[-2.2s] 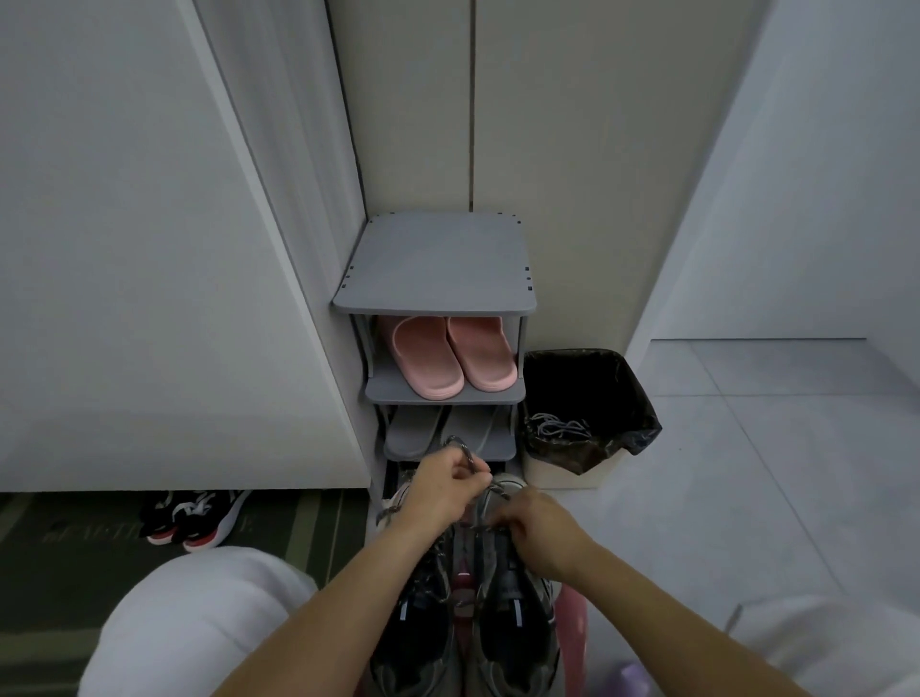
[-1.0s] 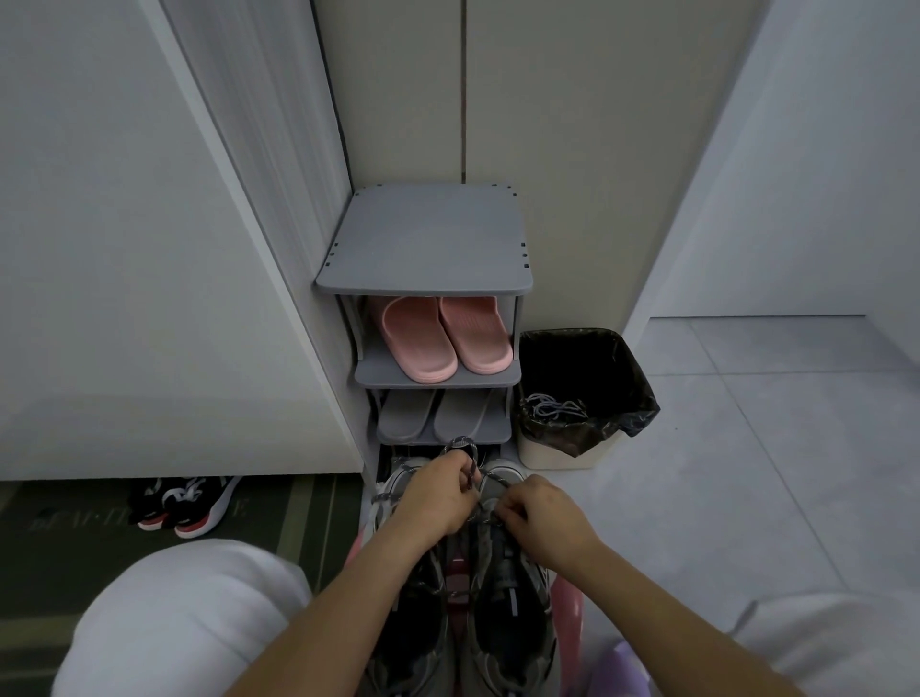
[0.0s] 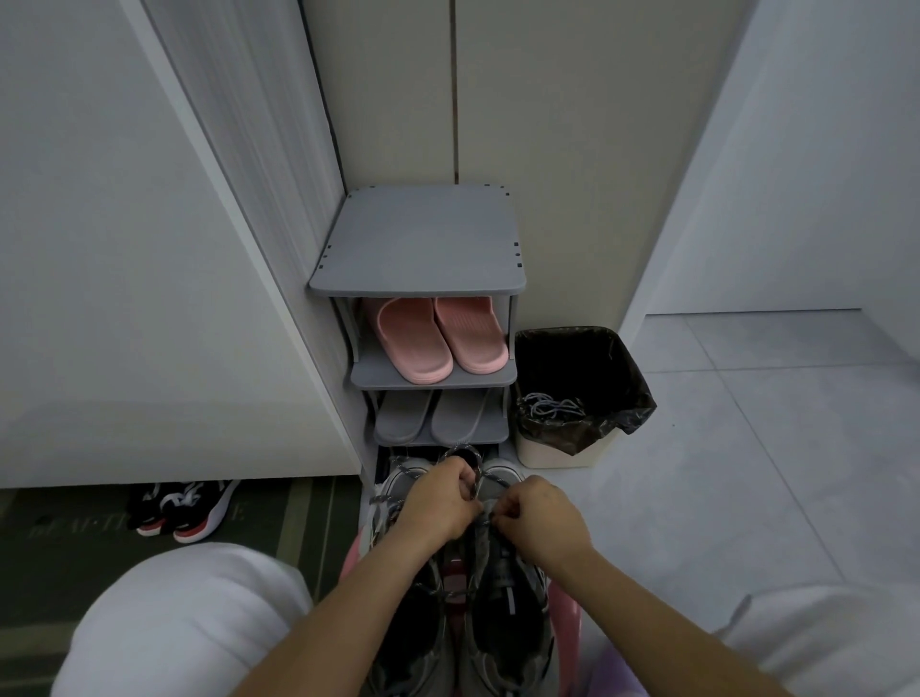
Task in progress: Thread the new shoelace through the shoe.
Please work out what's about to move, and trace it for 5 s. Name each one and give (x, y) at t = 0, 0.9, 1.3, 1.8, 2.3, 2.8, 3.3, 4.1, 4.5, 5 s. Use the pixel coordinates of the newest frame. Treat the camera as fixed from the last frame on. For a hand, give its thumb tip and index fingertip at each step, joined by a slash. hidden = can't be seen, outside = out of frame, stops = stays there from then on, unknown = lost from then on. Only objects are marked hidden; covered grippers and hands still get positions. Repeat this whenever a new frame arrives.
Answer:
dark speckled shoelace: (483, 480) (480, 481) (479, 479) (480, 481) (481, 481) (524, 509) (489, 483) (511, 504) (501, 502) (563, 510)
left hand: (482, 498)/(475, 479) (484, 502)/(468, 480) (478, 501)/(461, 481) (492, 509)/(477, 485) (501, 525)/(486, 493) (497, 522)/(481, 495) (499, 521)/(484, 493) (495, 517)/(481, 488) (490, 514)/(479, 487) (488, 517)/(481, 494)
right hand: (497, 508)/(498, 515) (488, 515)/(485, 508) (483, 523)/(483, 518) (489, 515)/(493, 522) (501, 517)/(502, 523) (656, 495)/(644, 489) (495, 509)/(503, 506) (537, 499)/(537, 508) (524, 495)/(533, 504) (644, 493)/(641, 509)

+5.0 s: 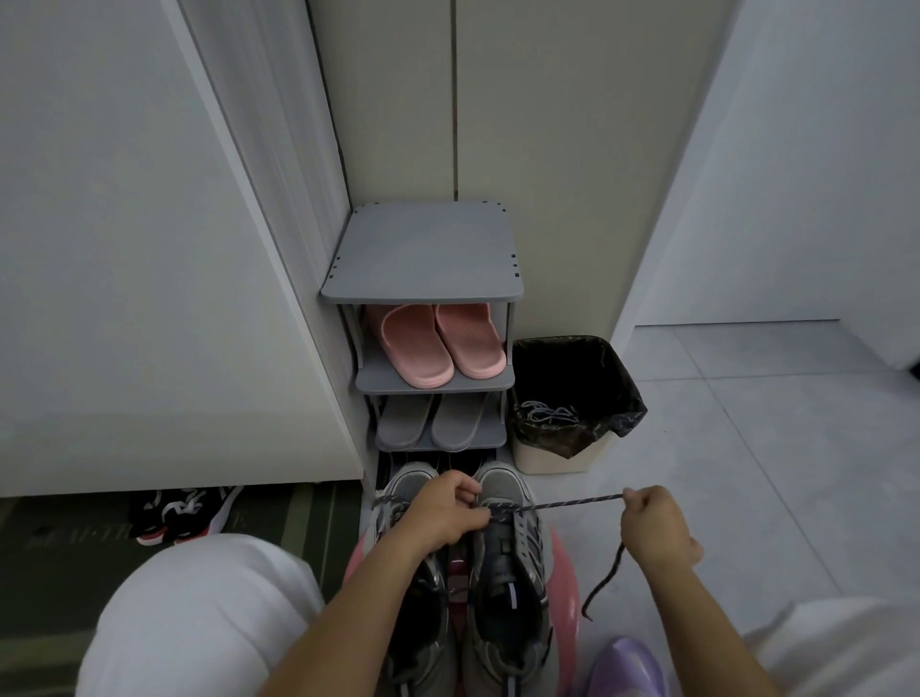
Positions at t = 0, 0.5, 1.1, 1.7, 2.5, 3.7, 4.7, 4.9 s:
dark speckled shoelace: (561, 504) (567, 488) (566, 488) (556, 527) (531, 515) (529, 505) (487, 507) (484, 510)
left hand: (489, 512)/(482, 491) (461, 491)/(448, 500) (550, 506)/(567, 531) (507, 514)/(495, 536) (522, 509)/(518, 515) (508, 518)/(510, 525) (382, 529)/(383, 540) (408, 492)/(406, 496)
right hand: (636, 488)/(633, 503) (608, 455)/(607, 465) (596, 464)/(598, 450) (560, 489)/(544, 476) (539, 498)/(535, 505) (528, 500)/(533, 489) (507, 559)/(520, 556) (506, 563)/(517, 553)

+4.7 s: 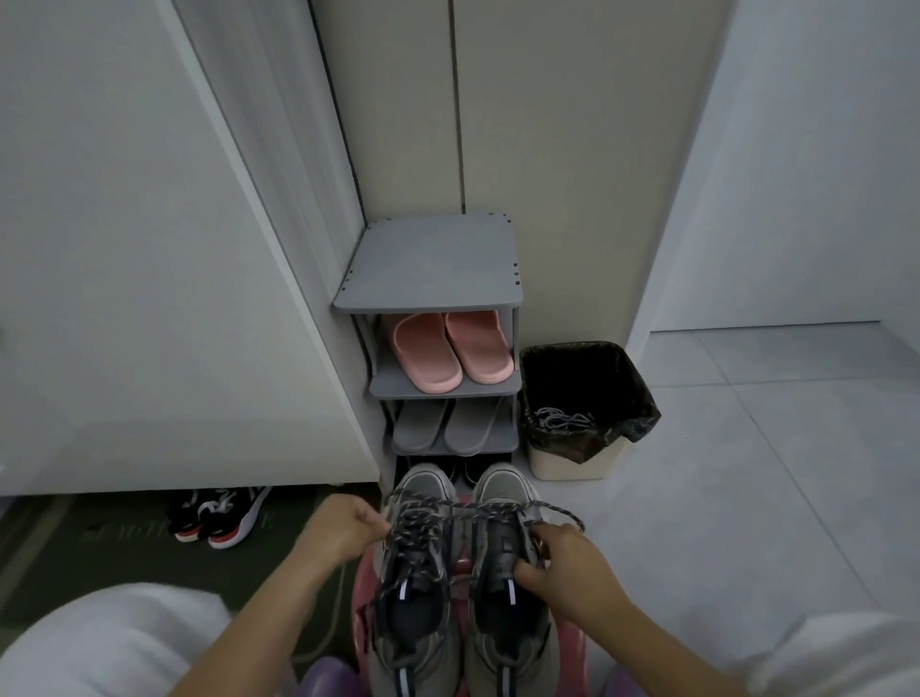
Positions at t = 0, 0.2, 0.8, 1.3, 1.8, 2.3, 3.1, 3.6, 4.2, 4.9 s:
dark speckled shoelace: (489, 506) (485, 509) (528, 503) (482, 511) (526, 510) (474, 510) (487, 477) (480, 416) (476, 395) (452, 471)
left hand: (388, 525)/(389, 535) (413, 490)/(412, 494) (478, 498)/(483, 513) (406, 499)/(413, 502) (500, 512)/(505, 516) (426, 515)/(430, 528) (484, 465)/(463, 482) (452, 426)/(459, 436) (422, 477)/(414, 491) (450, 458)/(449, 465)
right hand: (507, 557)/(522, 555) (506, 561)/(519, 552) (508, 562)/(528, 535) (506, 570)/(535, 502) (510, 569)/(552, 487) (507, 562)/(554, 493) (494, 482)/(493, 469) (500, 410)/(498, 422) (498, 396)/(496, 399) (470, 483)/(444, 468)

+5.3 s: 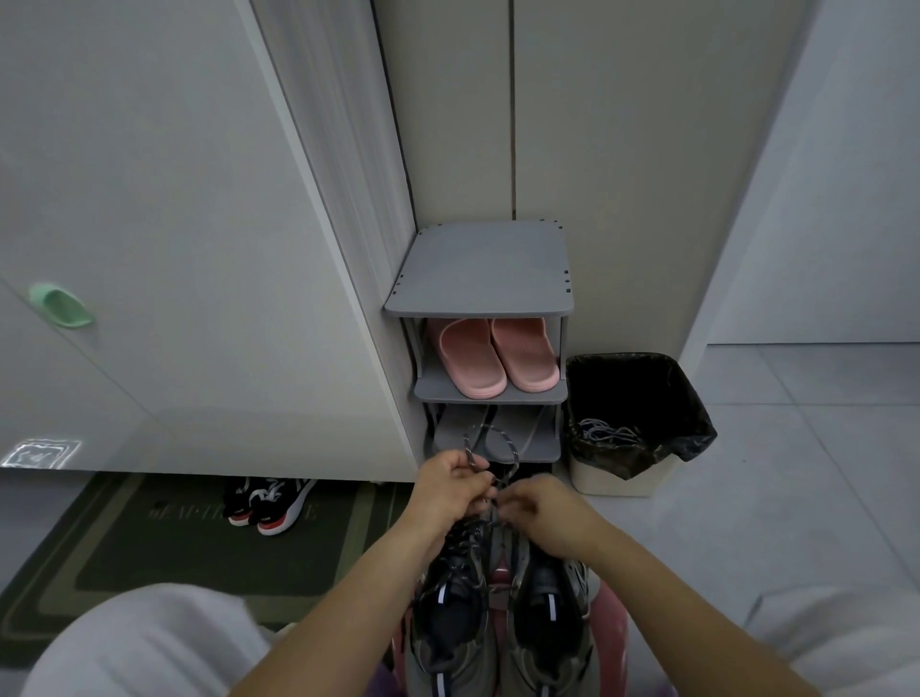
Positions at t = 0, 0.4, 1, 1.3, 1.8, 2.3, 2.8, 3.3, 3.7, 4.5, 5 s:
dark speckled shoelace: (503, 457) (508, 461) (520, 480) (516, 484) (519, 486) (520, 497) (542, 514) (567, 530) (531, 518) (555, 529) (563, 533)
left hand: (491, 474)/(489, 466) (502, 476)/(504, 467) (505, 503)/(511, 500) (508, 506)/(511, 511) (519, 510)/(520, 509) (538, 520)/(520, 509) (536, 533)/(515, 504) (547, 536)/(519, 519) (552, 552)/(520, 524) (546, 550)/(518, 526) (543, 550)/(519, 528)
right hand: (505, 511)/(492, 509) (535, 486)/(520, 479) (542, 520)/(526, 519) (547, 514)/(528, 509) (535, 520)/(531, 524) (533, 535)/(531, 549) (586, 508)/(580, 516) (646, 513)/(655, 505) (552, 518)/(562, 527) (598, 525)/(596, 515) (599, 528)/(601, 534)

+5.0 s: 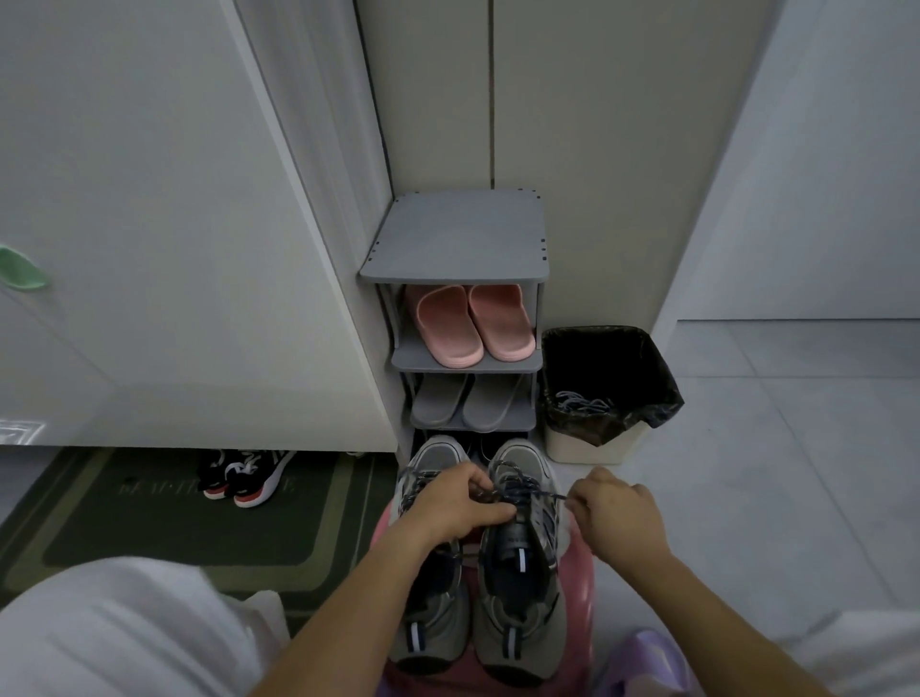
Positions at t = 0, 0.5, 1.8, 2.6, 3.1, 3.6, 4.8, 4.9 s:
dark speckled shoelace: (535, 493) (573, 500) (568, 465) (541, 481) (542, 493) (532, 489) (507, 486) (507, 487)
left hand: (515, 508)/(493, 489) (514, 508)/(492, 490) (530, 482)/(538, 491) (545, 481)/(534, 487) (529, 501)/(529, 486) (529, 502)/(530, 494) (412, 489)/(411, 503) (419, 482)/(423, 486)
right hand: (569, 487)/(571, 494) (648, 503)/(643, 515) (598, 441)/(594, 434) (545, 483)/(533, 474) (558, 483)/(554, 487) (543, 488)/(535, 485) (528, 530)/(543, 508) (526, 531)/(543, 507)

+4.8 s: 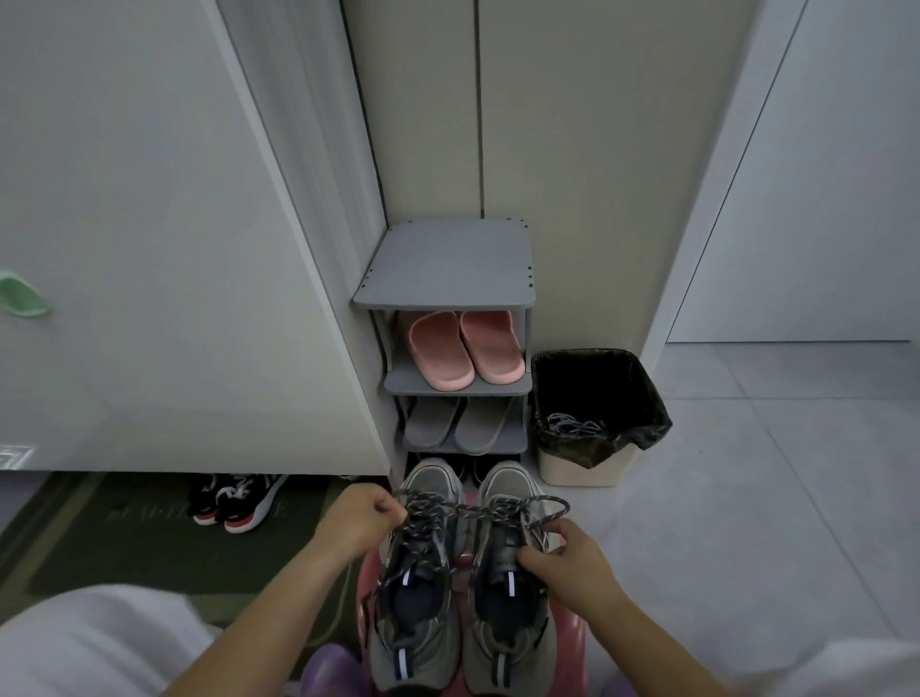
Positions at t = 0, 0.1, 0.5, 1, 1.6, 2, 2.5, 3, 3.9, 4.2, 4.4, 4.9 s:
dark speckled shoelace: (496, 509) (495, 510) (539, 511) (499, 511) (526, 513) (500, 512) (481, 510) (431, 498) (483, 419) (492, 418) (494, 415) (480, 427)
left hand: (401, 512)/(401, 526) (409, 505)/(413, 509) (516, 519)/(519, 512) (437, 511)/(438, 523) (514, 516)/(509, 518) (477, 511)/(465, 527) (436, 494)/(411, 521) (392, 515)/(384, 530) (444, 451)/(446, 450) (436, 471)/(435, 466) (435, 466)/(422, 477) (461, 466)/(456, 461)
right hand: (516, 553)/(532, 530) (514, 554)/(531, 530) (518, 557)/(533, 534) (524, 554)/(543, 517) (520, 555)/(530, 506) (516, 557)/(529, 509) (504, 538)/(517, 511) (466, 502)/(478, 520) (503, 407)/(501, 411) (525, 399)/(519, 404) (530, 400)/(525, 401) (496, 462)/(493, 456)

